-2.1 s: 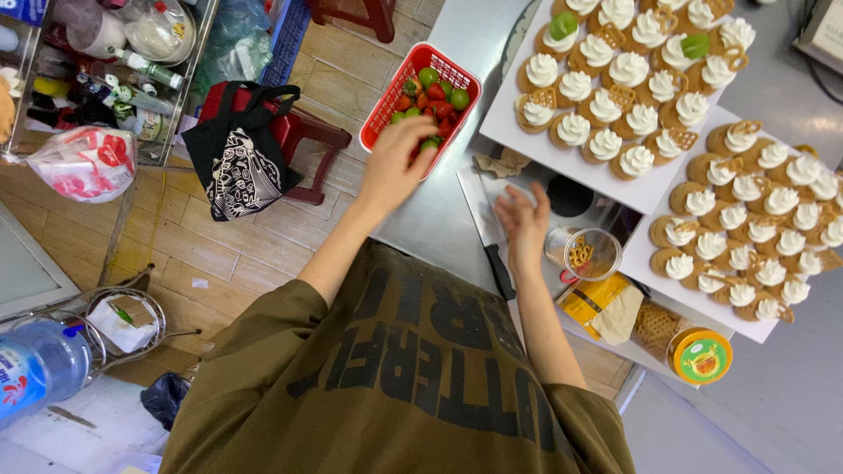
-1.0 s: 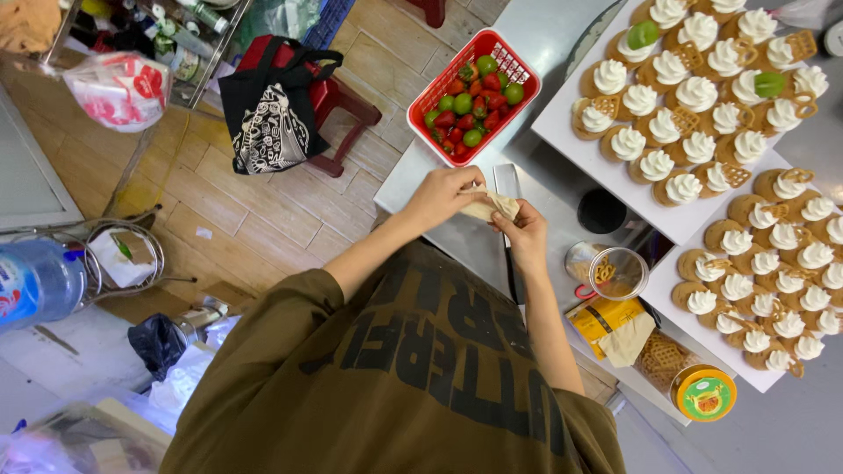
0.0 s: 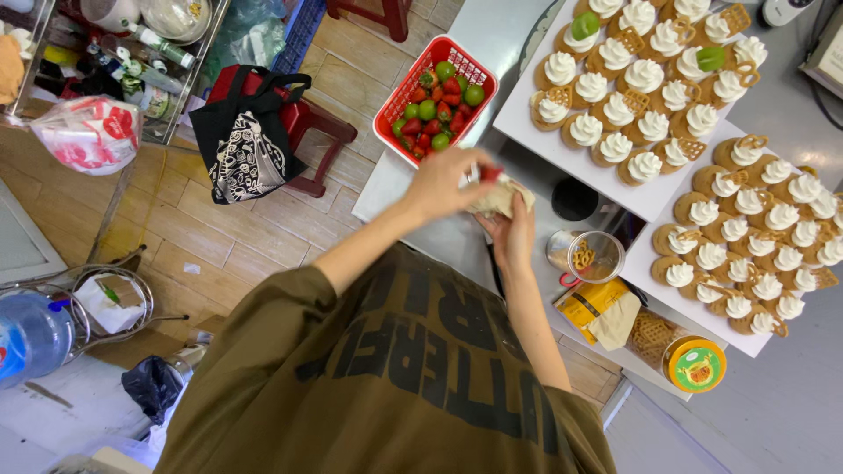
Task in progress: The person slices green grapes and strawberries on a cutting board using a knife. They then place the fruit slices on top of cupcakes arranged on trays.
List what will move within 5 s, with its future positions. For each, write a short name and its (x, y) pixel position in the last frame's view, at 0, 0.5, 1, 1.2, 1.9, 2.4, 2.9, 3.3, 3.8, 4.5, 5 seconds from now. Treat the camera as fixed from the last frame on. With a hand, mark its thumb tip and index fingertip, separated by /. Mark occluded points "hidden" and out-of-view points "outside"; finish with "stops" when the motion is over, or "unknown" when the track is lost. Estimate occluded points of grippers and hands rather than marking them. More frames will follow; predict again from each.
beige paper napkin: (501, 199) (487, 216) (502, 213) (494, 219) (481, 214) (489, 211) (479, 216) (484, 207) (488, 222) (488, 223) (487, 189)
red strawberry: (489, 172) hidden hidden hidden (474, 200) (469, 196) (479, 206) (475, 205) (434, 204) (431, 216) (431, 216)
left hand: (490, 181)/(485, 161) (484, 206)/(489, 184) (473, 220)/(483, 205) (476, 221)/(485, 213) (467, 217)/(469, 190) (481, 209)/(478, 184) (479, 214)/(483, 195) (475, 216)/(473, 204) (437, 216)/(433, 198) (449, 85)/(461, 67) (451, 120)/(458, 112)
right hand: (519, 193)/(510, 181) (501, 186)/(482, 173) (514, 184)/(503, 201) (509, 187)/(499, 207) (491, 208)/(481, 165) (498, 218)/(485, 155) (504, 191)/(477, 191) (502, 192)/(475, 172) (527, 208)/(498, 189) (513, 225)/(506, 199) (514, 190)/(509, 166)

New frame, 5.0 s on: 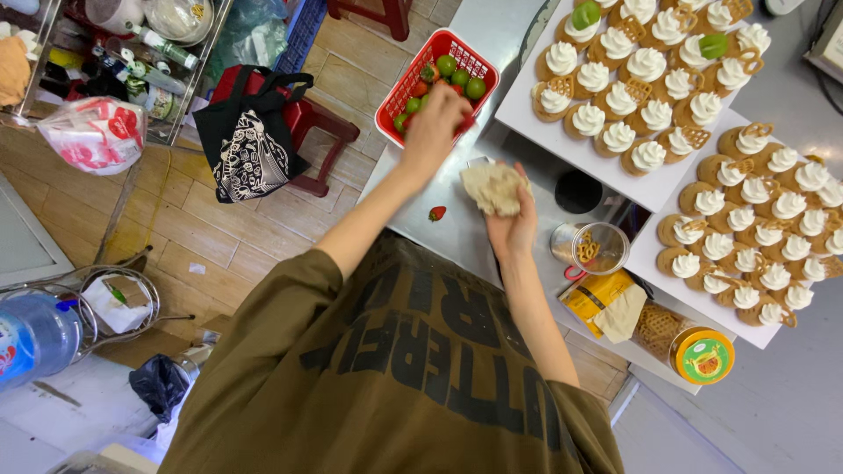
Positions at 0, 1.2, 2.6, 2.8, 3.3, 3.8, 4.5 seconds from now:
beige paper napkin: (494, 188) (508, 218) (511, 205) (504, 206) (516, 209) (510, 213) (498, 206)
red strawberry: hidden hidden (501, 188) (489, 184) (430, 200) (433, 208) (433, 208)
left hand: (458, 119)/(465, 111) (498, 192)/(491, 173) (500, 200)/(502, 170) (485, 198)/(487, 174) (431, 206)/(432, 191) (448, 111)/(456, 93) (460, 104)/(466, 86)
right hand: (521, 189)/(516, 166) (541, 173)/(528, 199) (530, 205)/(516, 140) (530, 205)/(519, 150) (540, 203)/(528, 183) (548, 207)/(523, 186) (533, 199)/(506, 179)

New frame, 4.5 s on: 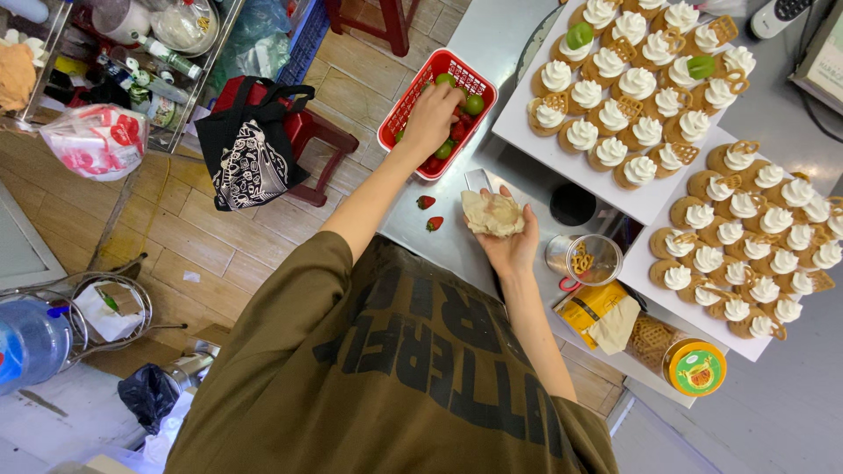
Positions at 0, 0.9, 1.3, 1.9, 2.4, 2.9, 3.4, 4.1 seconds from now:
beige paper napkin: (493, 213) (507, 228) (499, 202) (491, 198) (555, 196) stops
black-handled kitchen knife: (478, 184) (478, 184) (478, 184) (478, 184) (478, 184) (478, 184) (505, 249) (538, 291)
red strawberry: hidden hidden hidden (446, 198) (418, 261) (367, 273) (405, 290) hidden
left hand: (456, 114)/(462, 96) (482, 220)/(483, 212) (491, 228)/(493, 215) (447, 209)/(449, 186) (421, 271)/(420, 256) (375, 285)/(378, 269) (408, 299)/(415, 283) (498, 228)/(506, 223)
right hand: (528, 206)/(501, 186) (527, 190)/(519, 219) (495, 209)/(491, 179) (516, 191)/(501, 180) (489, 250)/(502, 238) (406, 267)/(411, 250) (512, 283)/(524, 254) (514, 301)/(534, 285)

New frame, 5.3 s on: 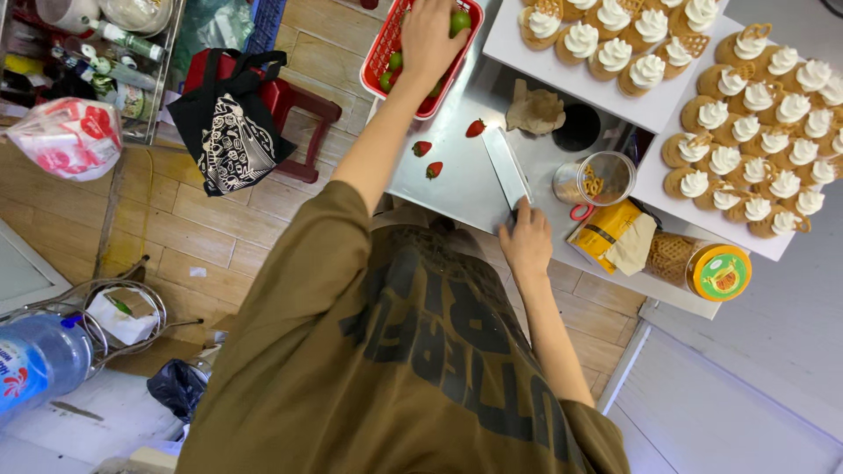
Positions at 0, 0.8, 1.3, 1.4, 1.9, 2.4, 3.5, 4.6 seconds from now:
beige paper napkin: (535, 109) (515, 164) (547, 213) (542, 219) (503, 209) (563, 128) stops
black-handled kitchen knife: (510, 180) (555, 270) (555, 270) (555, 270) (555, 270) (555, 270) (513, 249) (608, 298)
green grape: (458, 22) (491, 173) (489, 183) (489, 185) (487, 194) (455, 212) (469, 184) hidden
left hand: (466, 29)/(453, 6) (483, 193)/(477, 165) (500, 246)/(506, 239) (504, 254)/(511, 245) (490, 215)/(485, 179) (461, 220)/(455, 201) (476, 186)/(466, 188) (511, 190)/(496, 164)
right hand: (502, 230)/(524, 200) (532, 170)/(506, 155) (572, 184)/(548, 206) (562, 183)/(537, 201) (525, 190)/(496, 173) (539, 155)/(553, 136) (505, 244)/(512, 244) (541, 250)/(546, 244)

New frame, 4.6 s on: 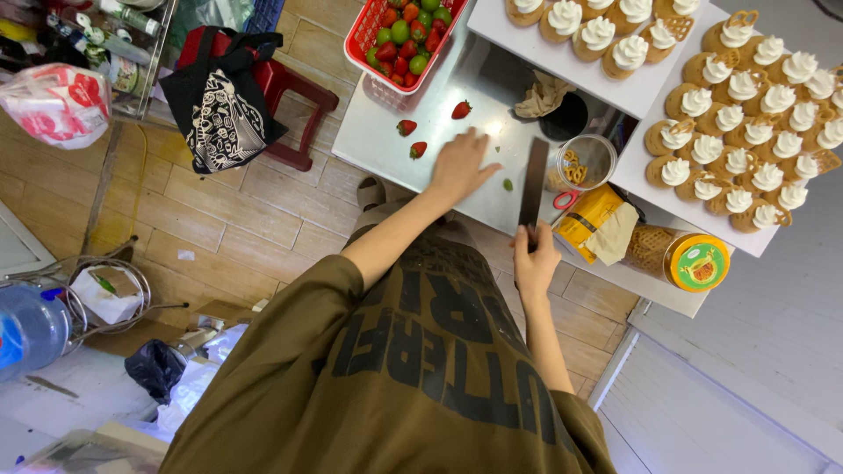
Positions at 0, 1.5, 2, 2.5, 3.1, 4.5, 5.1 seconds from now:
black-handled kitchen knife: (533, 191) (431, 214) (460, 219) (459, 235) (467, 213) (444, 189) (436, 201)
green grape: hidden (490, 162) (499, 174) (495, 186) (497, 186) hidden hidden
left hand: (496, 168)/(482, 141) (474, 177)/(486, 149) (482, 184)/(497, 156) (480, 197)/(499, 169) (476, 194)/(492, 167) (474, 180)/(480, 159) (465, 182)/(474, 159)
right hand: (523, 228)/(528, 223) (476, 230)/(507, 171) (484, 249)/(531, 162) (482, 253)/(519, 175) (489, 255)/(521, 159) (472, 223)/(520, 156) (480, 220)/(501, 160)

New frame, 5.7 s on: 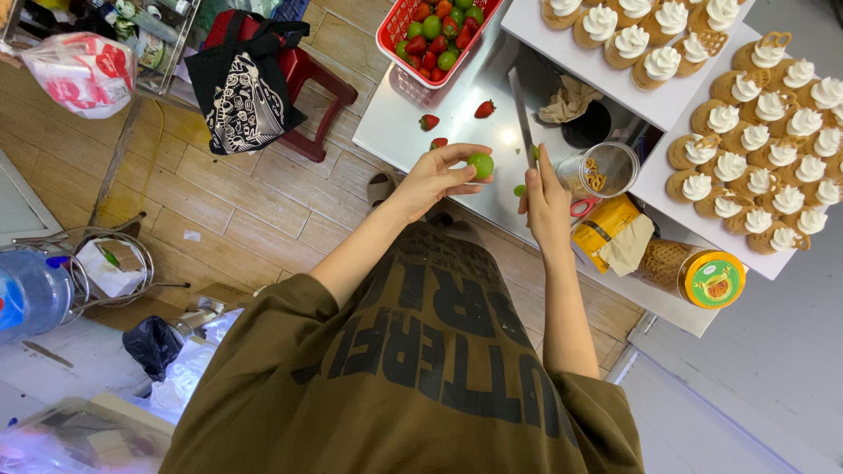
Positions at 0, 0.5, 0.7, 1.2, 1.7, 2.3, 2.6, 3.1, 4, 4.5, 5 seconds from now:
black-handled kitchen knife: (523, 125) (498, 172) (499, 177) (495, 179) (485, 159) (509, 156) (495, 177) (490, 190) (520, 198) (490, 168) (512, 174)
green grape: (481, 166) (478, 163) (480, 162) (480, 160) (482, 159) (475, 159) (474, 160) (475, 148) (476, 126) (470, 119) (470, 119)
left hand: (472, 169)/(487, 152) (476, 168)/(474, 154) (477, 164)/(471, 156) (478, 164)/(471, 155) (478, 162)/(472, 154) (476, 173)/(480, 143) (473, 171)/(476, 148) (482, 164)/(489, 161) (466, 126)/(480, 105) (420, 24)/(433, 1) (449, 35)/(445, 9)
right hand: (529, 168)/(546, 141) (506, 205)/(509, 212) (507, 213)/(511, 218) (502, 212)/(506, 221) (491, 192)/(496, 198) (509, 193)/(509, 203) (502, 214)/(505, 222) (497, 220)/(503, 222) (521, 234)/(523, 244) (492, 205)/(506, 185) (499, 206)/(519, 183)

